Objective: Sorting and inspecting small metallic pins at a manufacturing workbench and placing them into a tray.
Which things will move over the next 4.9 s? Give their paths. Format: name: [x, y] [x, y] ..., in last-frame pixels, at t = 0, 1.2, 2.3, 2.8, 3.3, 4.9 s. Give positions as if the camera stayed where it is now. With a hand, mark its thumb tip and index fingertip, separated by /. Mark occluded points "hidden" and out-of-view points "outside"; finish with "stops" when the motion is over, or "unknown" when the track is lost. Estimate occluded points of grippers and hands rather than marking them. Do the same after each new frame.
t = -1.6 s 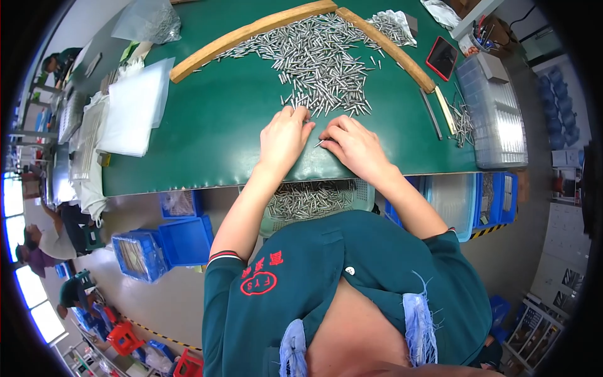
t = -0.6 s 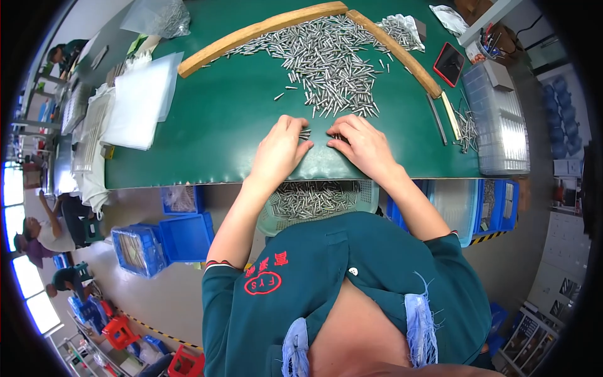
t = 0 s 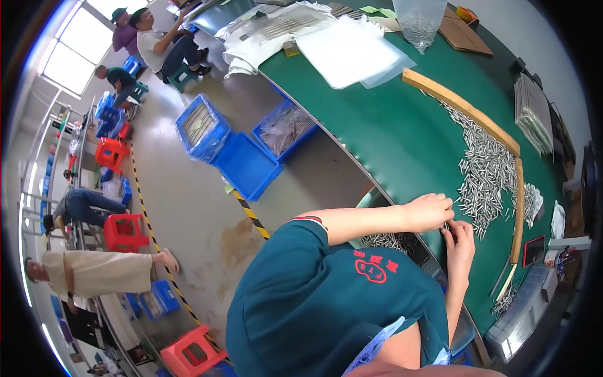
bunch of small metal pins: [446, 226] [444, 228] [444, 231] [443, 231] [440, 231] [415, 241]
left hand: [438, 227]/[442, 219] [429, 225]/[435, 221] [428, 226]/[434, 224] [425, 226]/[434, 224] [425, 229]/[433, 227] [418, 245]/[414, 253]
right hand: [445, 233]/[451, 222] [435, 228]/[443, 221] [440, 237]/[451, 220] [435, 232]/[444, 222] [436, 229]/[441, 220] [427, 245]/[431, 225]

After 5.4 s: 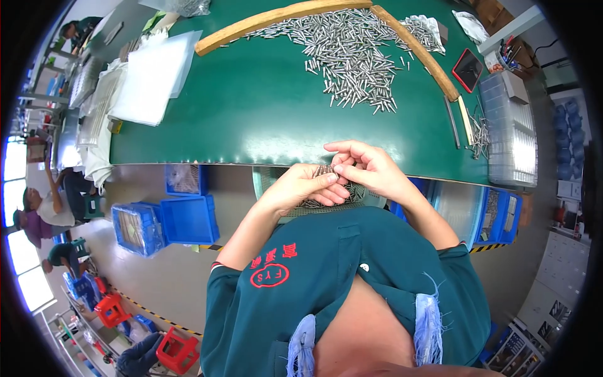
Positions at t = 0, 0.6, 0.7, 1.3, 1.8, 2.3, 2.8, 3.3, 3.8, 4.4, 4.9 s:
bunch of small metal pins: hidden hidden hidden hidden hidden [322, 101] [324, 105] [339, 117] [337, 123] [343, 130] [337, 130]
left hand: [336, 173]/[341, 186] [334, 177]/[337, 183] [333, 177]/[337, 180] [283, 167]/[292, 160] [310, 117]/[313, 103] [315, 105]/[319, 94] [313, 110]/[317, 100] [327, 122]/[330, 114] [327, 126]/[326, 119] [336, 134]/[333, 127] [326, 141]/[326, 132]
right hand: [340, 167]/[327, 149] [331, 167]/[324, 160] [332, 162]/[326, 160] [334, 185]/[329, 174] [357, 124]/[356, 112] [349, 127]/[347, 113] [338, 113]/[336, 102] [345, 120]/[344, 114] [342, 127]/[344, 122] [351, 133]/[349, 128] [339, 133]/[337, 122]

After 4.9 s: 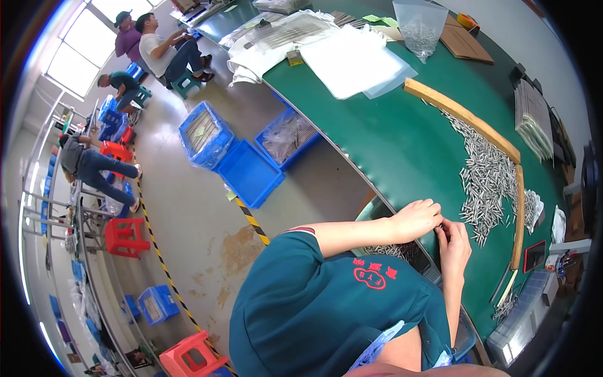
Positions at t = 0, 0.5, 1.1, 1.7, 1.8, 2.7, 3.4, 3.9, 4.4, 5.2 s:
left hand: [429, 227]/[433, 221] [431, 225]/[434, 220] [424, 227]/[436, 222] [425, 188]/[434, 179] [440, 180]/[449, 172] [431, 203]/[434, 197] [423, 222]/[424, 219] [420, 229]/[427, 223] [421, 231]/[427, 227] [422, 233]/[429, 228]
right hand: [440, 230]/[445, 221] [440, 231]/[448, 220] [435, 230]/[440, 221] [432, 225]/[440, 219] [432, 225]/[440, 220] [434, 224]/[442, 219] [428, 227]/[438, 222] [427, 240]/[438, 227] [430, 237]/[437, 226] [431, 233]/[437, 225]

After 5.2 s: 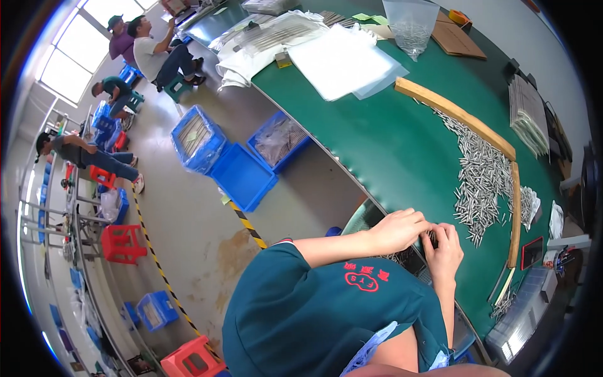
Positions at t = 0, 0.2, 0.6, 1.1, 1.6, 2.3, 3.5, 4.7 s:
bunch of small metal pins: [432, 237] [430, 237] [426, 255] [423, 253] [420, 251] hidden [423, 242] [408, 245]
left hand: [416, 235]/[423, 230] [411, 248]/[414, 251] [422, 249]/[421, 263] [425, 254]/[424, 263] [426, 255]/[423, 266] [428, 253]/[421, 261] [427, 254]/[425, 257] [412, 249]/[409, 256]
right hand: [425, 235]/[432, 227] [426, 237]/[433, 230] [420, 255]/[425, 245] [416, 261]/[423, 248] [420, 264]/[424, 246] [430, 248]/[430, 241] [429, 244]/[431, 240] [421, 249]/[416, 240]

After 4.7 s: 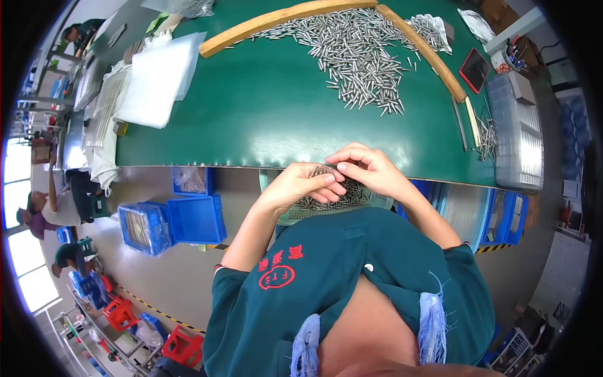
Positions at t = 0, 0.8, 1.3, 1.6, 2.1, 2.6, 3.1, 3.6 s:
bunch of small metal pins: [326, 172] [332, 174] [347, 160] [327, 183] hidden hidden hidden hidden
bunch of small metal pins: hidden hidden hidden hidden hidden [328, 73] [324, 109] hidden
left hand: [332, 174]/[339, 179] [335, 182]/[341, 182] [317, 172]/[327, 167] [304, 165]/[312, 158] [312, 133]/[314, 122] [330, 87]/[333, 76] [325, 115]/[328, 108] [317, 93]/[312, 88]
right hand: [341, 167]/[330, 162] [337, 163]/[330, 163] [350, 149]/[342, 156] [337, 184]/[333, 174] [355, 151]/[353, 139] [355, 147]/[354, 137] [354, 146]/[352, 135] [346, 137]/[347, 131]

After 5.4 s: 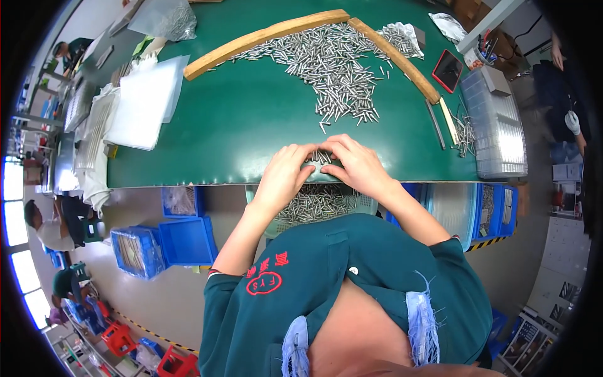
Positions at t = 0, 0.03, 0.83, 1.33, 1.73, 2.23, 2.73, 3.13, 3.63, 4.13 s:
bunch of small metal pins: [320, 157] [320, 156] [320, 163] [322, 162] [321, 163] [321, 170] [324, 175] [326, 179] [329, 183] [331, 184]
left hand: [313, 169]/[313, 153] [311, 167]/[310, 151] [307, 172]/[304, 161] [309, 172]/[306, 164] [307, 170]/[305, 165] [315, 193]/[329, 191] [328, 186]/[340, 190] [332, 187]/[341, 189] stops
right hand: [325, 168]/[323, 150] [326, 167]/[323, 149] [327, 173]/[323, 154] [331, 170]/[322, 152] [324, 172]/[320, 157] [324, 173]/[321, 165] [331, 195]/[325, 182] [334, 200]/[329, 187] [340, 182]/[330, 174] [341, 184]/[331, 175]

